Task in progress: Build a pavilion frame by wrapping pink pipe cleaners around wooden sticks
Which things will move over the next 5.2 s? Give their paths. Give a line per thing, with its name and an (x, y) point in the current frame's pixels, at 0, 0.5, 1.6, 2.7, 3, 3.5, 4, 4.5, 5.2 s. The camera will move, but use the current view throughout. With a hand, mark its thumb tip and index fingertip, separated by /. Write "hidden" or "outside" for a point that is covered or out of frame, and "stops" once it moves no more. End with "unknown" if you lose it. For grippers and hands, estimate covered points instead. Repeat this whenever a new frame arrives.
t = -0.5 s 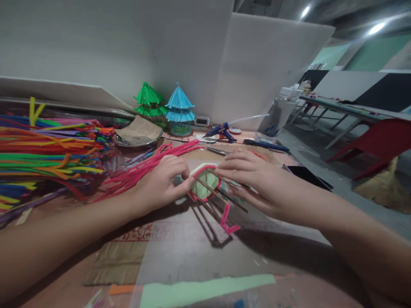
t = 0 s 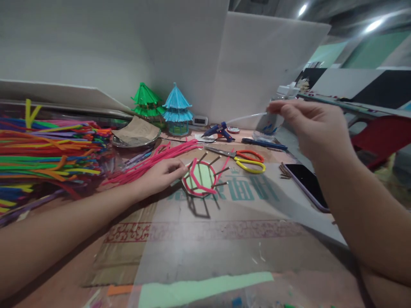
pink pipe cleaner: (227, 162) (216, 177) (229, 139) (214, 145) (214, 149) (211, 149) stops
left hand: (190, 167)/(182, 178) (180, 165)/(175, 170) (176, 149)/(179, 149) (199, 156)/(199, 152) (194, 152)/(195, 154) (200, 151)/(200, 152) (203, 150)/(198, 153) (195, 154)/(196, 155) (198, 161)/(201, 158)
right hand: (280, 107)/(270, 106) (224, 169)/(219, 170) (242, 139)/(238, 141) (233, 142)/(218, 144) (227, 145)/(218, 147) (224, 145)/(215, 148) (215, 145)/(209, 148) (221, 148)/(214, 150) (221, 147)/(211, 150)

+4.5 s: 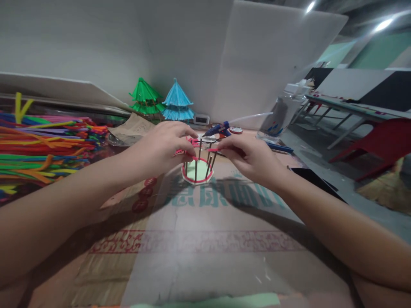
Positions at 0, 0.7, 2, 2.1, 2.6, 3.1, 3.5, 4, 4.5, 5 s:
pink pipe cleaner: (213, 150) (212, 150) (213, 148) (211, 152) (209, 158) (209, 161) (209, 162) (208, 164) (212, 163) (212, 164)
left hand: (195, 156)/(196, 157) (198, 164)/(202, 161) (192, 162)/(197, 160) (194, 163)/(195, 165) (198, 160)/(199, 161) (197, 161)/(199, 164) (199, 160)/(202, 162) (201, 163)/(201, 165) stops
right hand: (224, 150)/(216, 152) (223, 150)/(212, 153) (226, 147)/(215, 151) (222, 152)/(213, 155) (221, 157)/(209, 158) (220, 160)/(213, 163) (221, 161)/(214, 165) (221, 161)/(214, 167) stops

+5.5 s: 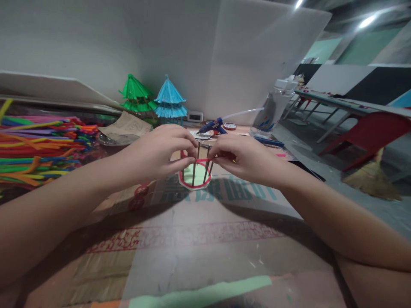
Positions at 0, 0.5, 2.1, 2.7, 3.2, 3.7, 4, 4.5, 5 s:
pink pipe cleaner: (205, 160) (205, 160) hidden (213, 102) (208, 56) (214, 38) (207, 45) (209, 110) (234, 116)
scissors with yellow and orange handles: hidden hidden (242, 150) (242, 150) (237, 149) (233, 148) (242, 129) (232, 150) (230, 155)
left hand: (195, 159)/(194, 160) (196, 159)/(194, 160) (216, 171)/(230, 141) (184, 110)/(181, 125) (167, 96)/(171, 108) (162, 88)/(163, 102) (164, 91)/(165, 108) (188, 117)/(188, 131) (196, 136)/(198, 144)
right hand: (214, 157)/(212, 163) (214, 158)/(211, 162) (229, 136)/(225, 147) (247, 125)/(242, 120) unknown

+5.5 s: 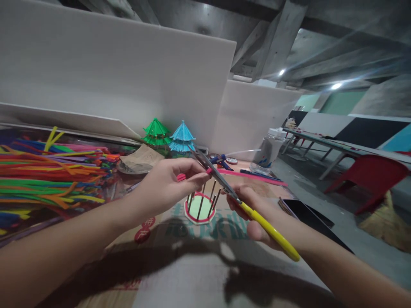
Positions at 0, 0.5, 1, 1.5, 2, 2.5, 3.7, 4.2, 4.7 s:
pink pipe cleaner: (244, 175) (235, 167) (238, 171) (234, 185) stops
scissors with yellow and orange handles: (239, 201) (239, 199) (243, 183) (237, 194) hidden hidden (235, 197) stops
left hand: (212, 176)/(204, 185) (212, 173)/(205, 182) (197, 162)/(195, 164) (202, 171)/(194, 178) (206, 184)/(196, 190) (198, 190)/(199, 193) (210, 195)/(200, 196) stops
right hand: (248, 237)/(220, 196) (219, 224)/(215, 192) (236, 187)/(239, 182) (238, 186)/(238, 187) (208, 180)/(209, 185) (211, 188)/(213, 193) (218, 188)/(218, 193) (217, 193)/(216, 195) (212, 195)/(210, 196)

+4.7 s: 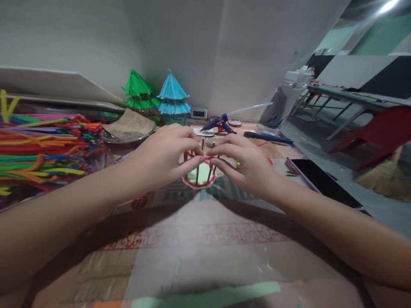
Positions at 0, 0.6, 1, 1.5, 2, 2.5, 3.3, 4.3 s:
left hand: (205, 158)/(198, 159) (200, 161)/(196, 159) (202, 156)/(196, 159) (202, 157)/(195, 161) (202, 157)/(194, 161) (202, 157)/(195, 162) (202, 158)/(195, 161) (199, 145)/(193, 149)
right hand: (210, 159)/(207, 160) (206, 157)/(208, 162) (207, 157)/(208, 163) (216, 155)/(212, 151) (212, 160)/(214, 163) (213, 156)/(213, 153) (203, 180)/(205, 184) (244, 140)/(238, 146)

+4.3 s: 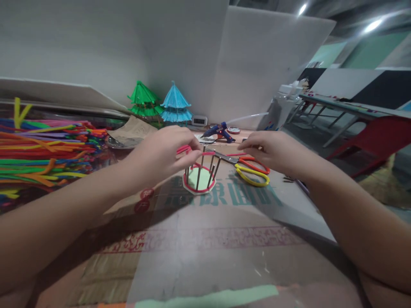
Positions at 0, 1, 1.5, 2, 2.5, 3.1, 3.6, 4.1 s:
blue hot glue gun: (218, 131) (218, 131) (218, 131) (218, 131) (218, 131) (218, 131) (218, 130) (229, 121)
left hand: (200, 152)/(194, 155) (182, 153)/(176, 161) (182, 157)/(175, 162) (177, 160)/(178, 161) (180, 169)/(185, 165) (185, 166)/(184, 171) stops
right hand: (242, 148)/(237, 153) (230, 157)/(225, 158) (228, 155)/(229, 162) (226, 158)/(228, 163) (227, 158)/(228, 162) (228, 157)/(229, 161) (224, 140)/(226, 134) (224, 130)/(222, 131)

